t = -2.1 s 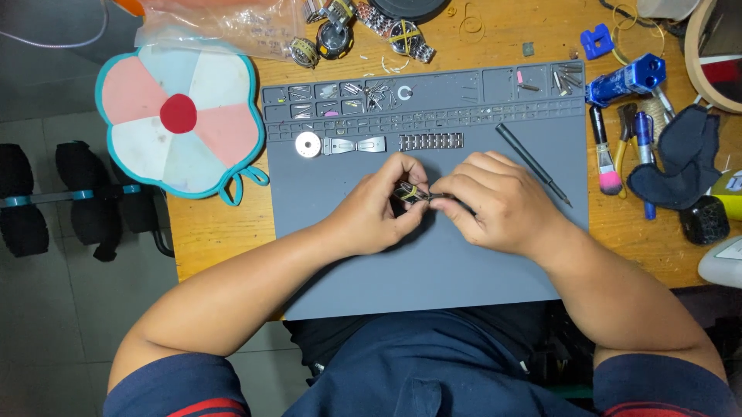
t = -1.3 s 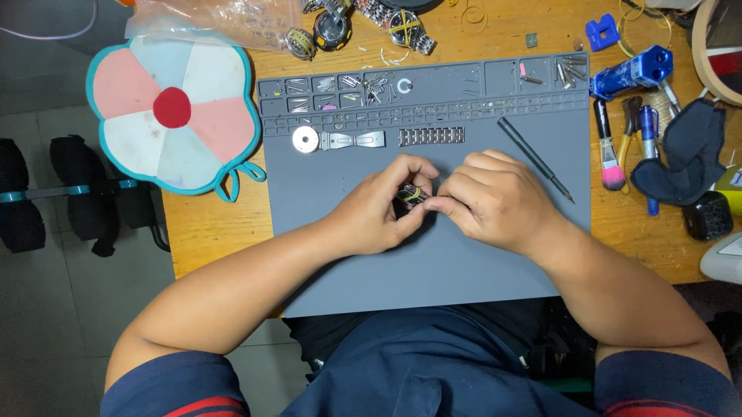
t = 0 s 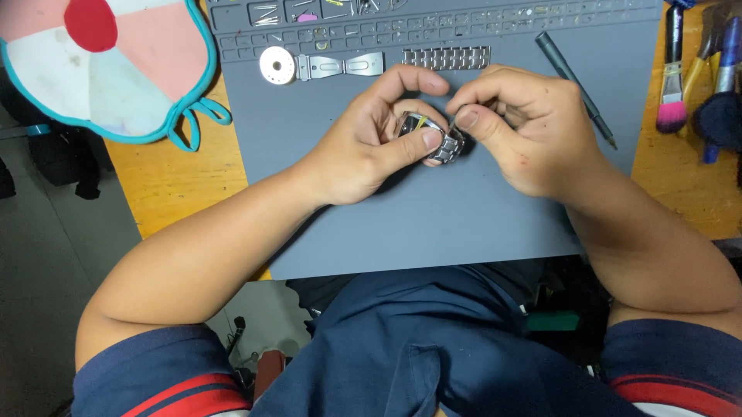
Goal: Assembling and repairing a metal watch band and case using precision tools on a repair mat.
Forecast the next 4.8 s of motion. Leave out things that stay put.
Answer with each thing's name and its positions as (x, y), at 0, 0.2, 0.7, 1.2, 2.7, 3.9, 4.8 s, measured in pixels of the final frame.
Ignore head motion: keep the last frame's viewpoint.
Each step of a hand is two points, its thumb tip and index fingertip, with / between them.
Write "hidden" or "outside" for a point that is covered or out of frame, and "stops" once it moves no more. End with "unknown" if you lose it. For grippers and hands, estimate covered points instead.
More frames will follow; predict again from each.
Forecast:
silver watch case: (420, 127) (419, 130) (421, 137) hidden (409, 128) (404, 122) (422, 142)
steel link watch band half: (449, 145) (452, 151) (458, 143) (476, 152) (459, 134) (452, 141) (441, 92)
small dark pin punch: hidden hidden hidden hidden (504, 125) (506, 116) (455, 122)
yellow rubber band: (419, 123) (422, 125) (427, 133) hidden (410, 126) (410, 116) (429, 151)
left hand: (434, 136)/(443, 93) (439, 139)/(445, 99) (445, 154)/(451, 113) (447, 167)/(450, 163) (436, 140)/(436, 118) (429, 130)/(422, 115) (422, 128)/(438, 122)
right hand: (459, 108)/(451, 109) (462, 114)/(454, 120) (497, 93)/(492, 98) (496, 145)/(494, 121) (482, 119)/(486, 110) (482, 108)/(484, 103) (461, 119)/(472, 122)

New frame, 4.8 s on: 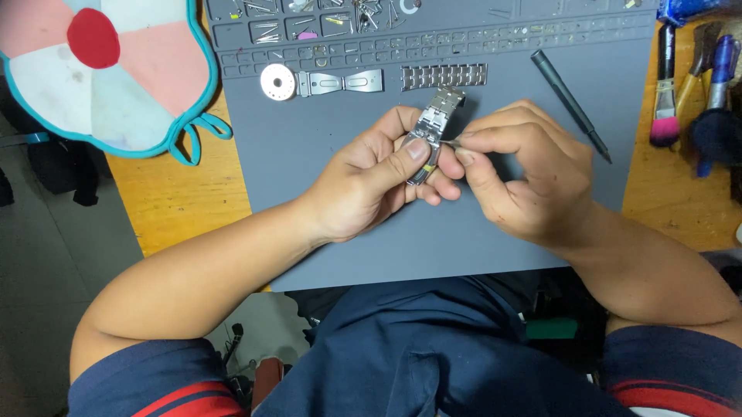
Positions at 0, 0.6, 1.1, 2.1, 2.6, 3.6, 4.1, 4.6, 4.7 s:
silver watch case: (421, 160) (422, 160) (412, 147) (420, 163) (422, 164) (417, 156) (412, 146) stops
steel link watch band half: (439, 112) (441, 112) (439, 111) (442, 122) (449, 124) (443, 119) (435, 109) stops
small dark pin punch: (453, 142) (454, 145) (449, 149) (451, 161) (452, 164) (448, 160) (443, 152) stops
yellow rubber band: (428, 169) (428, 169) (393, 156) hidden hidden (399, 164) (393, 155) stops
left hand: (421, 148)/(437, 140) (421, 148)/(438, 137) (422, 151)/(424, 148) (427, 168)/(423, 167) (431, 172)/(426, 166) (426, 153)/(433, 158) (422, 143)/(429, 148) stops
right hand: (459, 139)/(470, 143) (458, 138)/(471, 147) (456, 154)/(459, 151) (463, 162)/(465, 174) (462, 163)/(469, 172) (464, 139)/(460, 183) (458, 145)/(449, 163) (451, 153)/(453, 150) (453, 151)/(453, 153)

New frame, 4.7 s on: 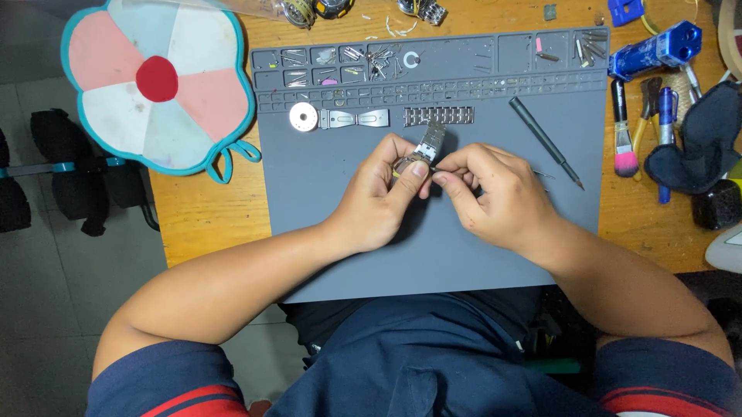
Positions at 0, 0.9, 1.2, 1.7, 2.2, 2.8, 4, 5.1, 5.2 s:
silver watch case: (412, 166) (403, 173) (405, 178) (408, 182) (413, 189) (419, 195) (423, 197) (430, 211) (431, 211)
steel link watch band half: (432, 138) (436, 145) (441, 150) (445, 156) (449, 160) (451, 158) (456, 161) (464, 180) (464, 183)
metal tweezers: (541, 180) (541, 180) (541, 180) (508, 151) (523, 136) (490, 155) (485, 156) hidden hidden
small dark pin punch: (437, 170) hidden hidden hidden hidden hidden (407, 172) stops
yellow rubber band: (397, 173) (399, 172) (403, 177) (407, 180) (410, 188) (418, 195) (422, 197) (428, 210) (429, 210)
left hand: (422, 163)/(426, 167) (426, 170)/(421, 172) (430, 177)/(424, 179) (431, 183)/(424, 185) (435, 193)/(429, 191) (435, 201)/(432, 197) (439, 205)/(433, 198) (441, 218)/(441, 206) (440, 220)/(440, 208)
right hand: (446, 170)/(446, 173) (520, 125)/(512, 118) (526, 162)/(540, 142) (497, 166)/(491, 154) (494, 151)/(500, 135) (460, 171)/(463, 157) (457, 180)/(460, 163) unknown

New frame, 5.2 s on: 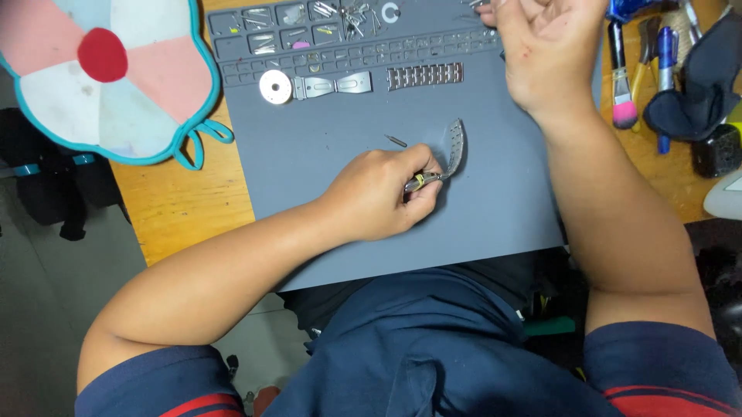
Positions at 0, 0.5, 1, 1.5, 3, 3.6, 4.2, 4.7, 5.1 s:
silver watch case: (422, 181) (416, 182) (408, 182) (395, 158) hidden hidden hidden hidden hidden
steel link watch band half: (456, 147) (454, 151) (469, 153) (450, 151) (420, 112) (428, 112) (430, 106) stops
metal tweezers: hidden outside (526, 64) (492, 170) (474, 104) (474, 113) (534, 59) (479, 101) (488, 88)
left hand: (432, 189)/(432, 176) (432, 190)/(431, 178) (436, 180)/(439, 176) (422, 157)/(428, 155) (379, 125)/(386, 110) (396, 140)/(398, 126) (411, 162)/(409, 137) (405, 152)/(400, 120) (381, 107)/(408, 127)
right hand: outside (496, 3)/outside (500, 88)/(510, 91) (445, 153)/(487, 169) (456, 112)/(482, 116) (468, 110)/(486, 120) (503, 71)/(535, 88) (457, 109)/(471, 96) (461, 108)/(500, 109)

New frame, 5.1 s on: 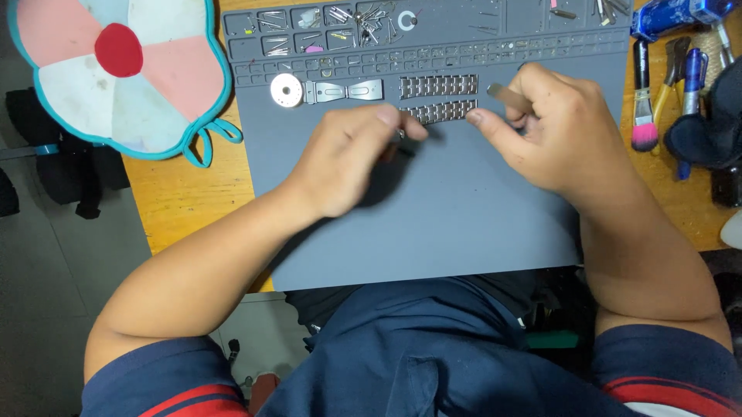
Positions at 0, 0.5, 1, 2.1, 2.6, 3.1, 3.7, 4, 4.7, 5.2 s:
silver watch case: hidden (395, 120) (419, 121) (376, 89) (423, 124) (442, 151) (429, 148) (429, 151) stops
metal tweezers: (509, 98) (494, 139) hidden (475, 142) (475, 142) hidden hidden hidden hidden hidden
small dark pin punch: (405, 149) hidden hidden (514, 56) (487, 93) stops
yellow rubber band: hidden (397, 123) (416, 134) (377, 97) (421, 132) (439, 157) (428, 152) stops
left hand: (395, 113)/(422, 134) (387, 112)/(429, 90) (417, 148)/(431, 89) (394, 119)/(370, 57) (427, 161)/(426, 88) (444, 185)/(451, 118) (443, 175)/(442, 113) (442, 168)/(436, 114) (441, 171)/(436, 117) (441, 173)/(440, 119)
right hand: (478, 117)/(519, 121) (480, 149)/(499, 140) (458, 153)/(465, 141) (475, 88)/(486, 91) (462, 120)/(478, 115) (450, 161)/(457, 154) (447, 157)/(459, 153) (444, 156)/(454, 153) (442, 154)/(447, 153) (442, 155)/(446, 153)

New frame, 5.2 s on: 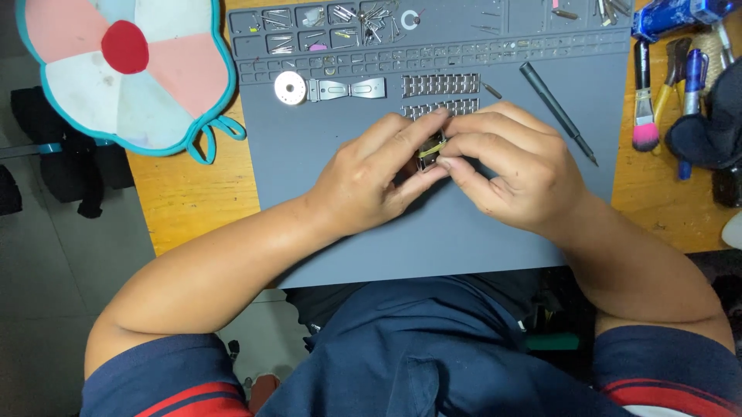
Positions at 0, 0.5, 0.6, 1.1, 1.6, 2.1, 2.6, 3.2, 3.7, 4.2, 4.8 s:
silver watch case: (430, 151) (430, 153) (430, 154) (430, 153) (430, 155) (432, 169) (436, 156) (450, 169) (436, 154) (436, 158) (435, 202)
yellow rubber band: (430, 151) (430, 153) (430, 154) (431, 152) (431, 153) (433, 168) (438, 157) (448, 162) (441, 155) (444, 165) (448, 205)
left hand: (442, 169)/(441, 115) (444, 173)/(440, 120) (445, 173)/(440, 120) (445, 172)/(440, 119) (445, 175)/(439, 122) (449, 194)/(453, 143) (453, 186)/(445, 132) (443, 176)/(451, 149) (445, 163)/(435, 153) (438, 168)/(426, 163) (444, 215)/(427, 208)
right hand: (443, 151)/(447, 149) (440, 159)/(449, 155) (442, 159)/(448, 155) (438, 160)/(448, 154) (440, 161)/(448, 158) (444, 168)/(452, 171) (460, 162)/(471, 163) (473, 160)/(474, 164) (473, 148)/(481, 162) (460, 178)/(466, 191) (454, 192)/(463, 216)

